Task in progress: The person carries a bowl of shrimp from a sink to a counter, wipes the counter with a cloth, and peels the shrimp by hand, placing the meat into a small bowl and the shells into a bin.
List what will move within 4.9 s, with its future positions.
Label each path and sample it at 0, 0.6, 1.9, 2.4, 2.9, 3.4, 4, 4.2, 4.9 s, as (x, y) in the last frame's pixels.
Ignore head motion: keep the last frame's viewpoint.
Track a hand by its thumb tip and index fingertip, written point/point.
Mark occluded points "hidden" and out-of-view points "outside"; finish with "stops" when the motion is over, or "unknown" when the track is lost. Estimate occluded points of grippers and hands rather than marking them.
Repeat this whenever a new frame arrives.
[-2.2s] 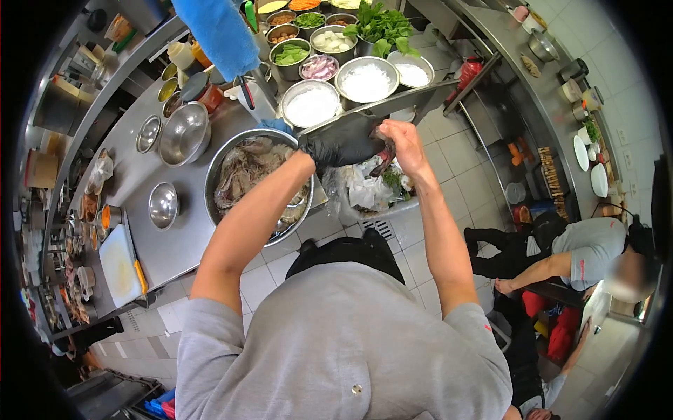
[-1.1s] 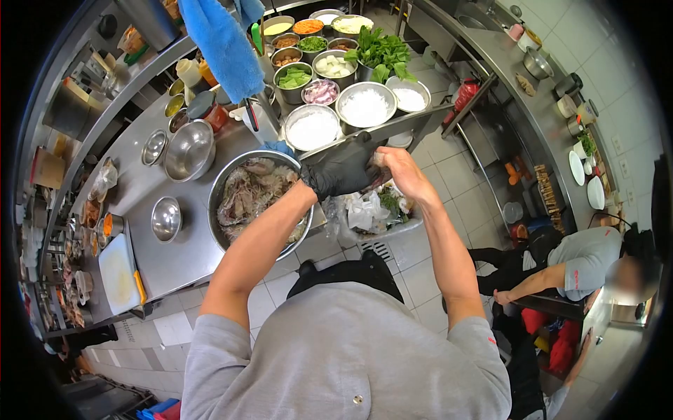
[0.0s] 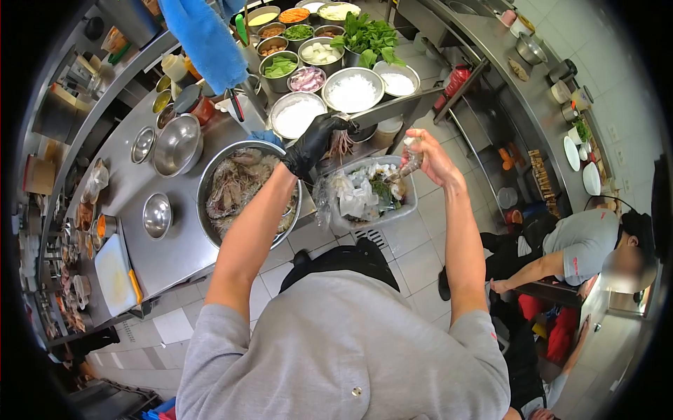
raw grey shrimp: (411, 157) (411, 163) (403, 163) (395, 181) (372, 178) (367, 172) (361, 172) (361, 173) (356, 165)
shrimp head with legs: (340, 141) (356, 146) (372, 150) hidden hidden hidden hidden hidden hidden
left hand: (342, 123)/(350, 125) (361, 131)/(365, 138) (383, 137)/(385, 132) (387, 177)/(387, 169) (369, 178)/(366, 174) (362, 176)/(362, 168) (356, 166)/(355, 166) (356, 170)/(355, 170) (349, 154)/(353, 152)
right hand: (413, 144)/(407, 135) (417, 160)/(409, 152) (411, 158)/(402, 149) (396, 167)/(387, 163) (374, 168)/(366, 167) (364, 165)/(355, 163) (360, 167)/(353, 164) (358, 166)/(352, 161) (362, 163)/(358, 155)

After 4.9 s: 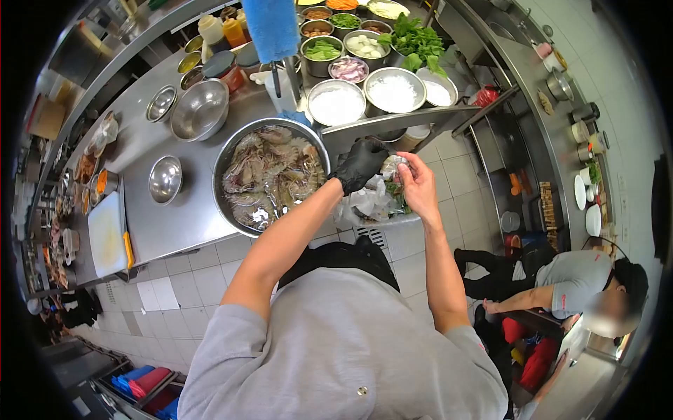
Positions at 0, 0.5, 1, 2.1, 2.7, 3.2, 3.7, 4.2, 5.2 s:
raw grey shrimp: (392, 165) (405, 166) (405, 163) (402, 143) (407, 145) (422, 155) (414, 158) (403, 157) (403, 163)
left hand: (387, 153)/(391, 152) (400, 175)/(407, 157) (400, 170)/(403, 152) (395, 152)/(388, 136) (397, 149)/(400, 133) (409, 152)/(414, 133) (403, 160)/(413, 152) (390, 158)/(399, 147) (389, 157)/(406, 149)
right hand: (400, 165)/(396, 156) (412, 163)/(407, 155) (411, 159)/(405, 152) (408, 158)/(403, 151) (420, 160)/(414, 154) (433, 156)/(424, 154) (415, 151)/(410, 160) (406, 148)/(400, 155) (410, 151)/(406, 162)

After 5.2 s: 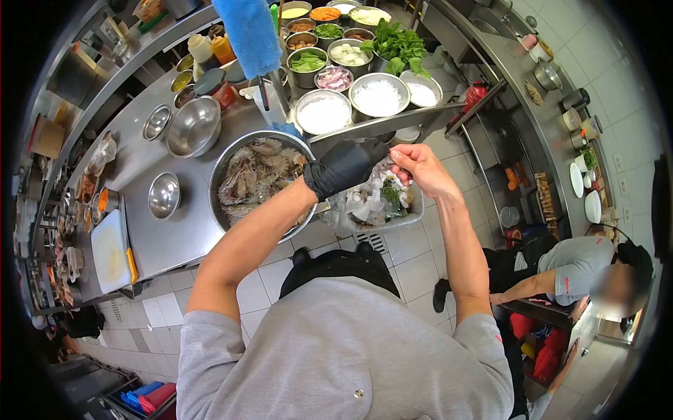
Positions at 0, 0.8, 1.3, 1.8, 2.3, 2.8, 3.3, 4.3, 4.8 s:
raw grey shrimp: (386, 164) (385, 165) (388, 169) (377, 166) (381, 162) (375, 171) (382, 176) (400, 153) (378, 185)
left hand: (372, 159)/(388, 150) (376, 160)/(384, 149) (375, 166)/(390, 156) (372, 153)/(381, 141) (373, 162)/(383, 152) (377, 164)/(386, 160) (379, 155)/(386, 151) (404, 159)/(406, 147) (365, 195)/(371, 187)
right hand: (391, 152)/(389, 162) (391, 153)/(389, 164) (393, 157)/(393, 167) (390, 153)/(384, 160) (396, 152)/(390, 153) (391, 167)/(390, 163) (402, 175)/(403, 170) (413, 154)/(410, 152) (381, 191)/(383, 190)

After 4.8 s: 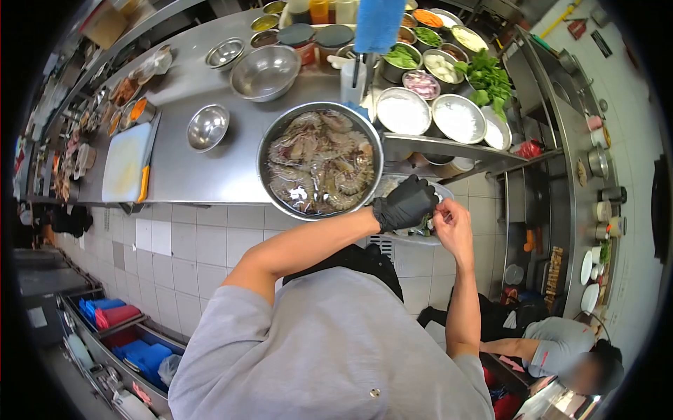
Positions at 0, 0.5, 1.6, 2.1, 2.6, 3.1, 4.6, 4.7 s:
raw grey shrimp: (435, 205) hidden (209, 127) (220, 141) stops
raw grey shrimp: hidden hidden hidden (274, 147) (330, 138) (364, 137) (388, 156) (403, 162)
small steel bowl: (208, 127) (208, 127) (203, 125) (213, 138) stops
left hand: (422, 209)/(430, 205) (374, 195)/(377, 187) (204, 153)/(204, 144) (216, 161)/(214, 150) (279, 147)/(279, 124) (361, 148)/(360, 133) (368, 154)/(378, 143) (365, 149)/(374, 136)
right hand: (439, 212)/(441, 211) (417, 205)/(417, 197) (275, 164)/(274, 142) (271, 157)/(278, 138) (332, 141)/(327, 134) (359, 139)/(365, 134) (388, 137)/(386, 150) (400, 142)/(400, 154)

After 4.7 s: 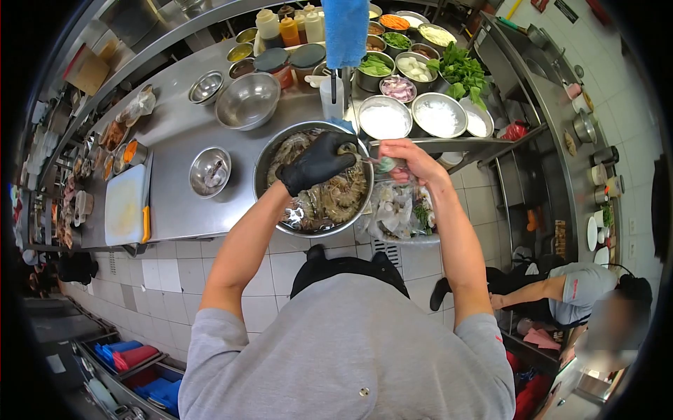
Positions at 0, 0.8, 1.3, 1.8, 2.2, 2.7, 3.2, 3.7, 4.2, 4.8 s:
raw grey shrimp: (390, 166) (470, 187) (464, 187) (466, 184) (477, 187) (478, 199) (468, 196) (466, 200) (386, 163) (326, 149)
left hand: (353, 160)/(359, 146) (473, 191)/(477, 168) (463, 179)/(467, 170) (459, 177)/(461, 170) (457, 180)/(459, 172) (450, 189)/(459, 174) (445, 188)/(456, 175) (441, 212)/(446, 193) (309, 169)/(311, 153) (291, 185)/(298, 172)
right hand: (385, 148)/(386, 160) (480, 177)/(471, 174) (472, 171)/(465, 167) (474, 172)/(469, 167) (492, 181)/(483, 176) (487, 184)/(482, 182) (474, 185)/(471, 182) (472, 191)/(472, 185) (386, 166)/(387, 153) (329, 157)/(322, 147)

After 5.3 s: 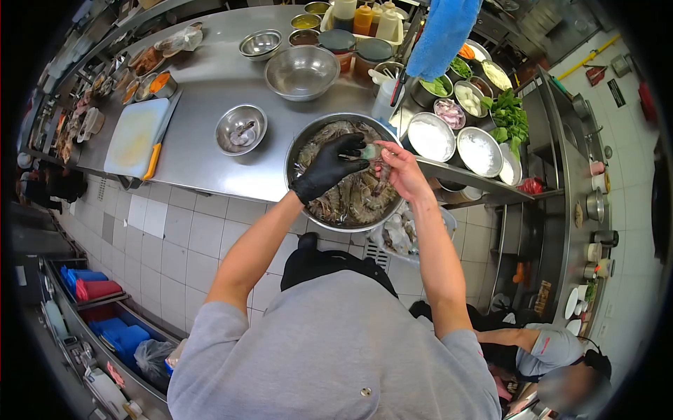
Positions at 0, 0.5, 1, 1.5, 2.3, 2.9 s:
raw grey shrimp: (372, 154) (375, 153) (377, 159) (382, 162) (379, 170) (382, 170)
left hand: (364, 163)/(363, 141) (366, 156)/(366, 146) (367, 160)/(370, 140) (375, 170)/(380, 163) (374, 165)/(374, 156) (375, 154)/(373, 156)
right hand: (384, 150)/(375, 143) (382, 150)/(377, 142) (382, 153)/(377, 143) (384, 160)/(376, 152) (381, 166)/(373, 160) (386, 170)/(383, 158)

